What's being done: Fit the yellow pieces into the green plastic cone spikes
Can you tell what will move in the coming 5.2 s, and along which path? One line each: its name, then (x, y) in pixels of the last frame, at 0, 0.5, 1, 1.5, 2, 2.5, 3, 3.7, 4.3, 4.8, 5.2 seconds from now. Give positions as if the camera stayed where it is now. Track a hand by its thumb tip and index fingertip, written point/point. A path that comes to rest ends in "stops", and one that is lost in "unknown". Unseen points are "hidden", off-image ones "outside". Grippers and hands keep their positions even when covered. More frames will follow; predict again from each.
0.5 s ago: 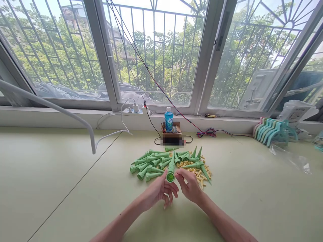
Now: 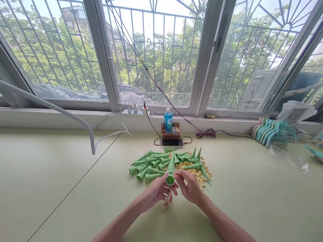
green plastic cone spike: (171, 173) (171, 175) (171, 176) (171, 176) (173, 173) (173, 181) (176, 191) (173, 177) (171, 170) stops
left hand: (168, 171)/(177, 187) (171, 175)/(177, 184) (174, 180)/(178, 176) (174, 181)/(177, 180) (170, 172)/(171, 174) (172, 174)/(171, 186) (176, 182)/(172, 177) (174, 180)/(172, 171) (167, 170)/(177, 194) (168, 171)/(178, 188) (169, 173)/(176, 184)

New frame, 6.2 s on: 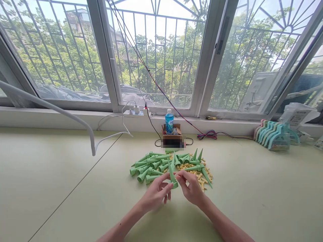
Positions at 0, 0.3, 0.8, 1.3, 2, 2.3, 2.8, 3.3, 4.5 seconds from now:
left hand: (175, 183)/(178, 176) (175, 184)/(177, 175) (173, 182)/(178, 176) (173, 177)/(174, 174) (170, 177)/(172, 177) (171, 177)/(172, 179) (171, 176)/(168, 185) (171, 176)/(170, 184) (171, 181)/(175, 177)
right hand: (178, 177)/(177, 183) (177, 176)/(177, 183) (177, 175)/(176, 182) (174, 179)/(173, 180) (175, 178)/(175, 180) (174, 179)/(174, 182) (174, 181)/(172, 188) (174, 181)/(172, 185) (174, 174)/(174, 180)

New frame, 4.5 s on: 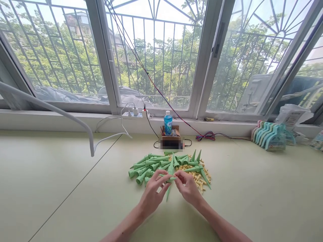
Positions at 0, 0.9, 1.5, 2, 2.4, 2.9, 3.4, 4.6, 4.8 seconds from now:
green plastic cone spike: (171, 179) (171, 191) (170, 174) (171, 172) (170, 175) (170, 179) (170, 180) (170, 175) (170, 173)
left hand: (171, 183)/(174, 179) (173, 181)/(171, 189) (175, 186)/(173, 187) (166, 171)/(171, 193) (167, 175)/(175, 192) (175, 188)/(176, 183) (170, 183)/(176, 175) (169, 178)/(174, 173) (169, 179)/(174, 175)

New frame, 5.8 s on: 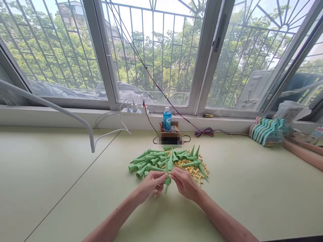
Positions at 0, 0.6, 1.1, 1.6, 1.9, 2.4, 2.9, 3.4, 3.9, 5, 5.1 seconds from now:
small yellow plastic piece: (170, 175) (170, 174) hidden hidden hidden hidden hidden (170, 179) (170, 182) (174, 178) (176, 179)
left hand: (169, 174)/(169, 185) (171, 175)/(173, 176) (167, 176)/(172, 173) (169, 176)/(171, 181) (171, 177)/(169, 184) (169, 176)/(171, 182) (169, 177)/(173, 178) (171, 176)/(174, 178) (171, 178)/(169, 188) (172, 175)/(173, 179) (173, 177)/(174, 180)
right hand: (172, 176)/(174, 182) (173, 175)/(175, 182) (172, 172)/(176, 182) (172, 175)/(175, 184) (172, 177)/(175, 185) (172, 175)/(177, 184) (173, 176)/(177, 185) (170, 180)/(173, 187) (168, 182)/(172, 188) (177, 169)/(180, 180) (182, 164)/(182, 174)

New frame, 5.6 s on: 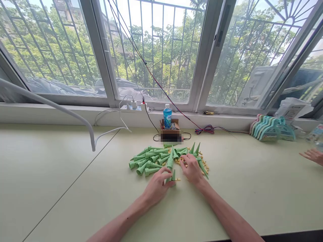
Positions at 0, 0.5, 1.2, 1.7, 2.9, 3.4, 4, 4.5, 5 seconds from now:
green plastic cone spike: (174, 177) (174, 177) (174, 177) (174, 177) (169, 171) (161, 162) (162, 164) (164, 164) (165, 165)
small yellow plastic piece: (178, 180) (178, 180) (178, 180) (178, 179) (174, 172) (166, 164) (167, 166) (168, 167) (169, 168)
small yellow plastic piece: hidden hidden hidden hidden (175, 161) (174, 162) (173, 163) (172, 166) (172, 168)
left hand: (174, 182)/(172, 185) (174, 182)/(175, 179) (175, 184)/(174, 180) (175, 184)/(173, 182) (172, 174)/(173, 173) (166, 166)/(166, 161) (166, 166)/(167, 162) (167, 168)/(168, 164) (168, 169)/(169, 165)
right hand: (181, 160)/(179, 160) (179, 162)/(178, 162) (179, 164)/(177, 165) (179, 164)/(177, 165) (178, 161)/(176, 162) (177, 163)/(175, 164) (176, 164)/(174, 165) (175, 166)/(172, 167) (174, 168)/(172, 169)

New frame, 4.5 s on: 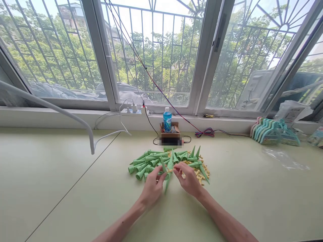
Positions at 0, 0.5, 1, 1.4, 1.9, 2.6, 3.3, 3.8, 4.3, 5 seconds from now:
left hand: (167, 172)/(169, 168) (168, 173)/(170, 169) (168, 173)/(170, 169) (169, 174)/(170, 171) (170, 174)/(171, 171) (169, 174)/(170, 171) (171, 174)/(170, 174) (171, 175)/(172, 172) (170, 172)/(169, 177) (168, 171)/(168, 177)
right hand: (175, 170)/(173, 171) (174, 172)/(172, 173) (174, 173)/(171, 173) (173, 173)/(172, 175) (174, 170)/(176, 178) (173, 174)/(170, 173) (173, 173)/(172, 176) (173, 172)/(175, 180) (173, 174)/(173, 179) (172, 175)/(171, 174)

